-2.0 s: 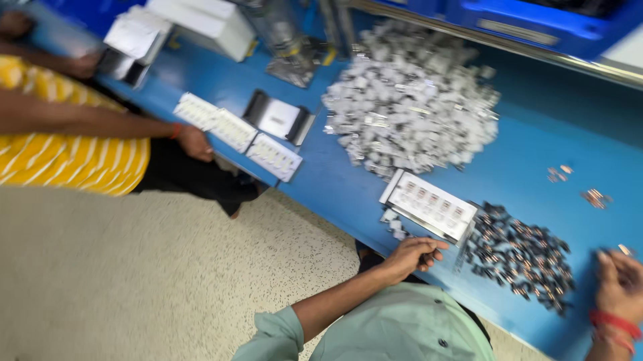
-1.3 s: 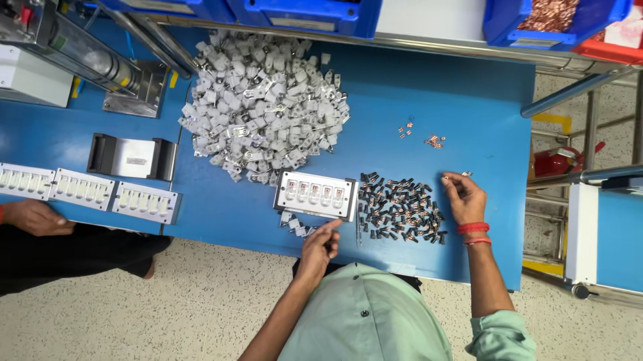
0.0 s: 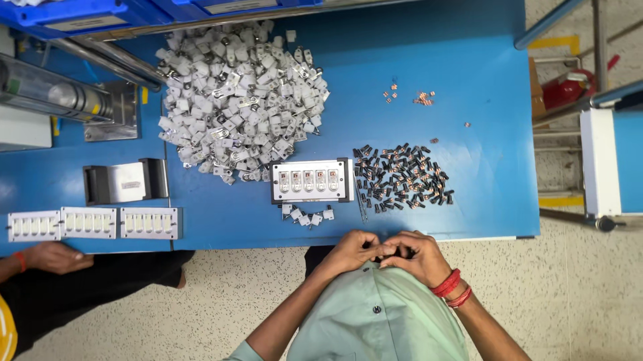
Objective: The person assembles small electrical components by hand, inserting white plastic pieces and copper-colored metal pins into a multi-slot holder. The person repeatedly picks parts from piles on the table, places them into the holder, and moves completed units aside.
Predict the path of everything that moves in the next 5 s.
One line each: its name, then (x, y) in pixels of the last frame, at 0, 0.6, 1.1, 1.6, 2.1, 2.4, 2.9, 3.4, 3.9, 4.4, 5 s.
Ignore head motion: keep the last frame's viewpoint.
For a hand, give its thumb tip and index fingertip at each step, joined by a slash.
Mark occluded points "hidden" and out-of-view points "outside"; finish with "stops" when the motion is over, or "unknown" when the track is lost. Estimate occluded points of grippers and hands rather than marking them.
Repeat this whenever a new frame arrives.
small copper contact: (467, 124) (467, 124) (454, 136) (372, 229) hidden hidden hidden hidden hidden hidden hidden
small copper contact: (434, 140) (434, 140) (434, 140) (434, 140) (434, 140) (434, 140) (426, 138) (378, 225) hidden hidden hidden
left hand: (386, 250)/(377, 255) (364, 234)/(373, 227) (360, 233)/(368, 226) (370, 233)/(374, 235) (378, 243)/(376, 242) (367, 231)/(375, 221) (368, 225)/(375, 221) (375, 231)/(377, 233) (374, 243)/(372, 245) (360, 228)/(367, 235) (391, 226)/(397, 226)
right hand: (384, 261)/(388, 243) (438, 166)/(446, 154) (453, 137)/(464, 130) (381, 239)/(378, 225) (384, 244)/(387, 230) (411, 194)/(419, 186) (425, 144)/(432, 142) (377, 236)/(384, 227) (368, 255)/(375, 237) (427, 151)/(433, 142) (408, 227)/(405, 215)

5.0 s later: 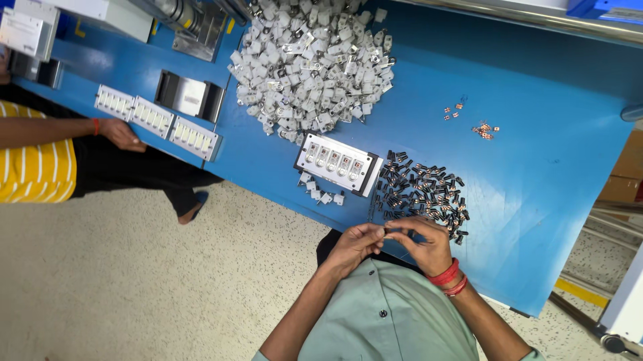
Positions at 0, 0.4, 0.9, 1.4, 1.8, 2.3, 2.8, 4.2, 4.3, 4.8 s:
white five-slot holder: (335, 161) (335, 161) (301, 155) (145, 96) (142, 92) (142, 92) hidden hidden hidden hidden
white five-slot holder: (194, 138) (194, 138) (194, 138) (194, 138) (181, 142) (203, 169) (314, 166) (289, 153) stops
white plastic piece with metal tab: hidden hidden hidden hidden hidden hidden hidden (257, 164) (267, 156) (277, 147)
white plastic piece with metal tab: hidden hidden hidden hidden hidden hidden hidden (306, 184) (308, 173) (311, 159)
left hand: (378, 229)/(384, 232) (366, 224)/(373, 229) (325, 174)/(328, 168) (160, 106)/(171, 106) (170, 124)/(169, 112) (213, 191)/(209, 151) (325, 197)/(323, 147) (263, 175)/(265, 161) (271, 168)/(273, 154) (283, 158)/(285, 142)
right hand: (391, 235)/(392, 223) (369, 232)/(372, 221) (340, 198)/(345, 193) (349, 192)/(354, 191) (364, 203)/(372, 203) (339, 203)/(344, 199) (375, 234)/(378, 225) (321, 199)/(330, 191) (327, 185)/(334, 178) (332, 161)/(338, 158)

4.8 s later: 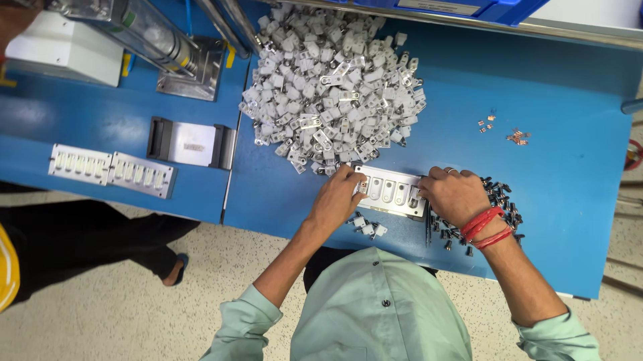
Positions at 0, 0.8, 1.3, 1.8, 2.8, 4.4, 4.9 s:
white five-slot holder: (388, 192) (388, 192) (388, 192) (388, 192) (388, 192) (178, 147) (230, 146)
white five-slot holder: (141, 175) (141, 175) (141, 175) (141, 175) (141, 175) (141, 175) (169, 161)
white plastic piece with metal tab: (363, 187) (216, 143) stops
white plastic piece with metal tab: hidden hidden (387, 232) (401, 228) (248, 146) stops
white plastic piece with metal tab: hidden hidden (370, 231) (370, 231) (399, 190) hidden hidden
left hand: (363, 196)/(363, 179) (360, 216)/(376, 203) (349, 229)/(368, 219) (377, 201)/(375, 184) (398, 198)/(401, 179) (184, 145)/(196, 144) (208, 174)/(193, 148)
right hand: (422, 192)/(424, 188) (435, 194)/(419, 182) (405, 227)/(405, 216) (400, 240)/(404, 223) (436, 235)/(442, 226) unknown

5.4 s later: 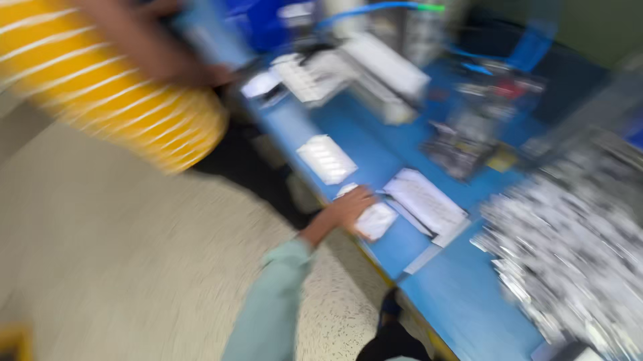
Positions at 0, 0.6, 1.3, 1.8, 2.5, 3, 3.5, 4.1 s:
white five-slot holder: (366, 212) (586, 358) outside stops
white plastic piece with metal tab: hidden hidden hidden outside (490, 346) outside outside (584, 356)
left hand: (370, 244)/(380, 202) outside/(601, 346) (581, 295)/(588, 294) outside (488, 344)/(499, 331) outside/(510, 350) outside (527, 346)/(540, 330)
right hand: (558, 353)/(581, 360) outside outside outside unknown

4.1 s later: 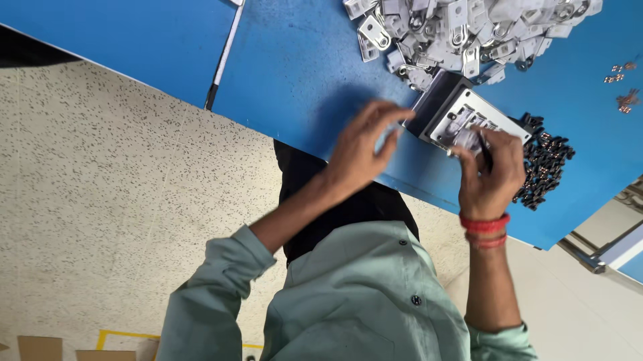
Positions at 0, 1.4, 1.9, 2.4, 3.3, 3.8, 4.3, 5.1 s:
black tweezers: (485, 151) (471, 187) (474, 188) (478, 190) (500, 219) (502, 126) (513, 181) (493, 175)
white plastic piece with metal tab: (462, 141) (477, 106) stops
white plastic piece with metal tab: hidden (464, 184) (450, 176) (447, 168) (437, 171) (493, 118) (491, 110) (491, 110)
white plastic piece with metal tab: hidden hidden hidden hidden hidden hidden (404, 102) (452, 163)
left hand: (399, 137)/(412, 114) (450, 190)/(482, 164) (450, 182)/(465, 166) (449, 181)/(464, 164) (441, 182)/(457, 157) (412, 113)/(431, 84) (399, 109)/(413, 89) (459, 173)/(474, 154)
right hand: (447, 146)/(477, 133) (456, 190)/(471, 184) (468, 188)/(476, 184) (479, 213)/(493, 212) (491, 212)/(495, 201) (472, 127)/(500, 106) (497, 174)/(513, 162) (460, 169)/(477, 161)

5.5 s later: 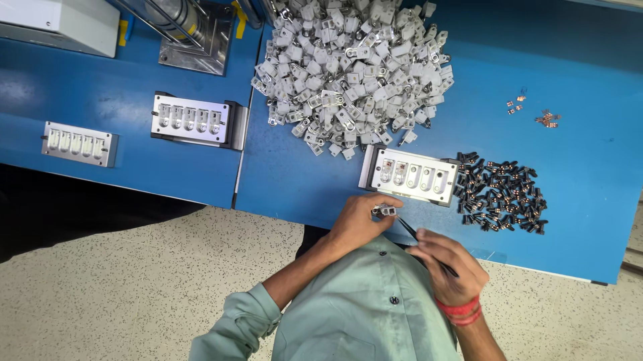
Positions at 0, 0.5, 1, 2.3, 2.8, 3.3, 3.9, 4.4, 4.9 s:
black tweezers: (427, 247) (418, 209) (410, 177) hidden hidden hidden (380, 236) (383, 228) (423, 199)
white plastic piece with metal tab: (385, 212) (390, 193) (403, 175) hidden hidden hidden (389, 182) stops
white plastic piece with metal tab: hidden hidden hidden (277, 150) (313, 184) (345, 214) (352, 211) (360, 212) (410, 192)
left hand: (394, 217)/(399, 204) (402, 212)/(402, 185) (409, 139)/(405, 130) (288, 172)/(288, 165) (314, 186)/(315, 177) (354, 214)/(357, 202) (360, 217)/(369, 203) (360, 223)/(369, 202) (331, 186)/(339, 169)
right hand: (412, 247)/(421, 241) (422, 228)/(424, 213) (393, 186)/(406, 168) unknown

